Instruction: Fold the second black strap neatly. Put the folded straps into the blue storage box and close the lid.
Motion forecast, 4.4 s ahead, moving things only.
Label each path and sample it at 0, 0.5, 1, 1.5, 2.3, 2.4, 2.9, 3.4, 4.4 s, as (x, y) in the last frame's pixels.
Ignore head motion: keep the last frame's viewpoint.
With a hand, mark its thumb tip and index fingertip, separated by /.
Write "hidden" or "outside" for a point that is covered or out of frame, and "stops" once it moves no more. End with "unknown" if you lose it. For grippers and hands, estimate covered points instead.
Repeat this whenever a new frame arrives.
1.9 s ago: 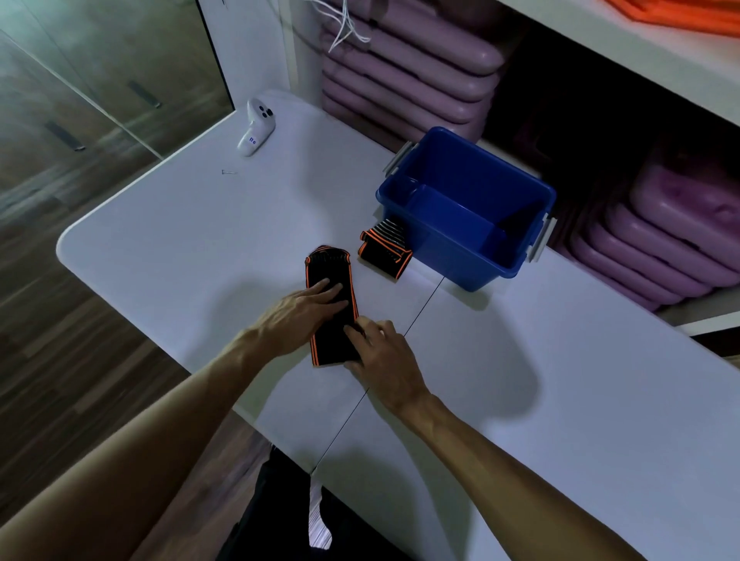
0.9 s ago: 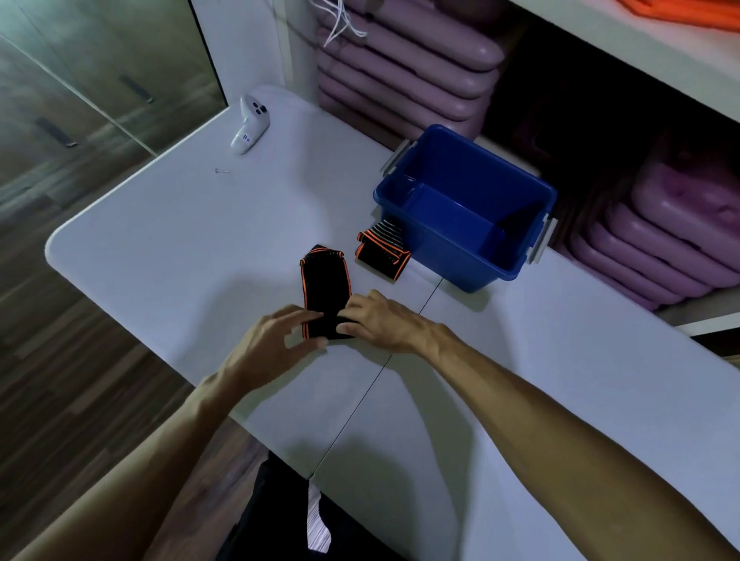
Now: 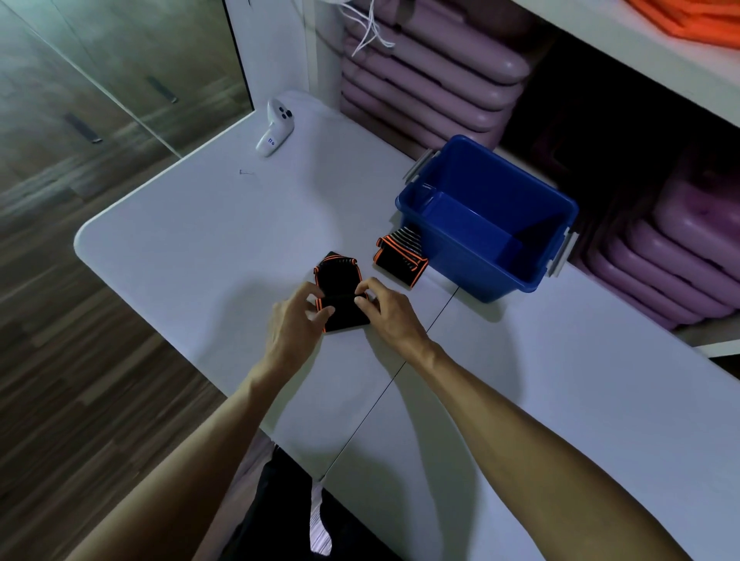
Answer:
black strap with orange trim: (341, 294) (339, 313) (339, 314) (393, 271) (451, 193) stops
black strap with orange trim: (401, 258) (401, 258) (401, 258) (401, 258) (401, 258) (401, 258) (401, 258) (405, 259) (493, 223)
left hand: (329, 308)/(322, 299) (325, 341)/(322, 318) (324, 305)/(324, 305) (377, 272)/(382, 253) (422, 184)/(436, 151) (422, 184)/(435, 153) (392, 192)/(400, 172) (386, 260)/(402, 242) (447, 166)/(449, 155)
right hand: (357, 297)/(359, 293) (357, 331)/(359, 319) (352, 304)/(355, 294) (394, 292)/(400, 263) (456, 207)/(475, 182) (457, 205)/(475, 184) (444, 195)/(492, 169) (396, 285)/(428, 249) (511, 239)/(515, 212)

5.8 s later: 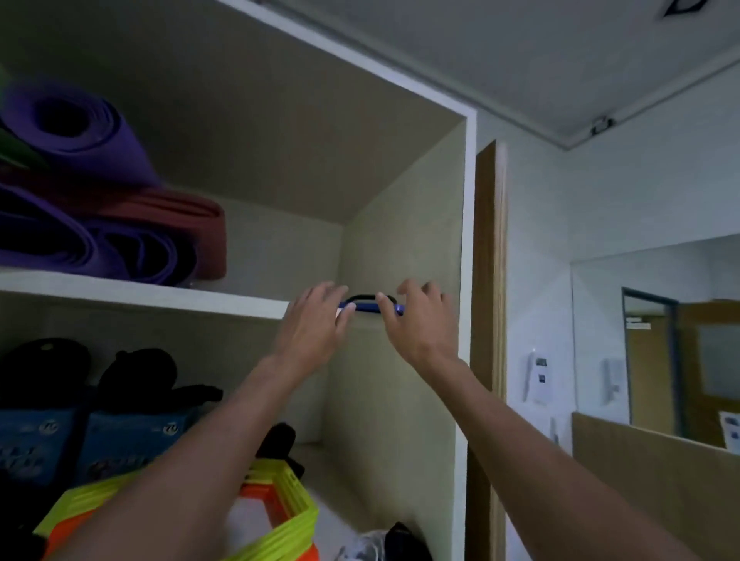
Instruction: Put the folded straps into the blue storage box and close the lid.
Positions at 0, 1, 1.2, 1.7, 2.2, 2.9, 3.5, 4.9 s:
blue box lid with black handle: (370, 305) (364, 306) (362, 308) (275, 504) outside outside outside outside
left hand: (349, 300)/(343, 282) (349, 281)/(347, 274) (341, 288)/(339, 286) (233, 492)/(235, 460) outside outside outside outside
right hand: (379, 292)/(398, 286) (393, 315)/(409, 291) (389, 307)/(400, 286) (324, 478)/(322, 445) outside outside outside outside

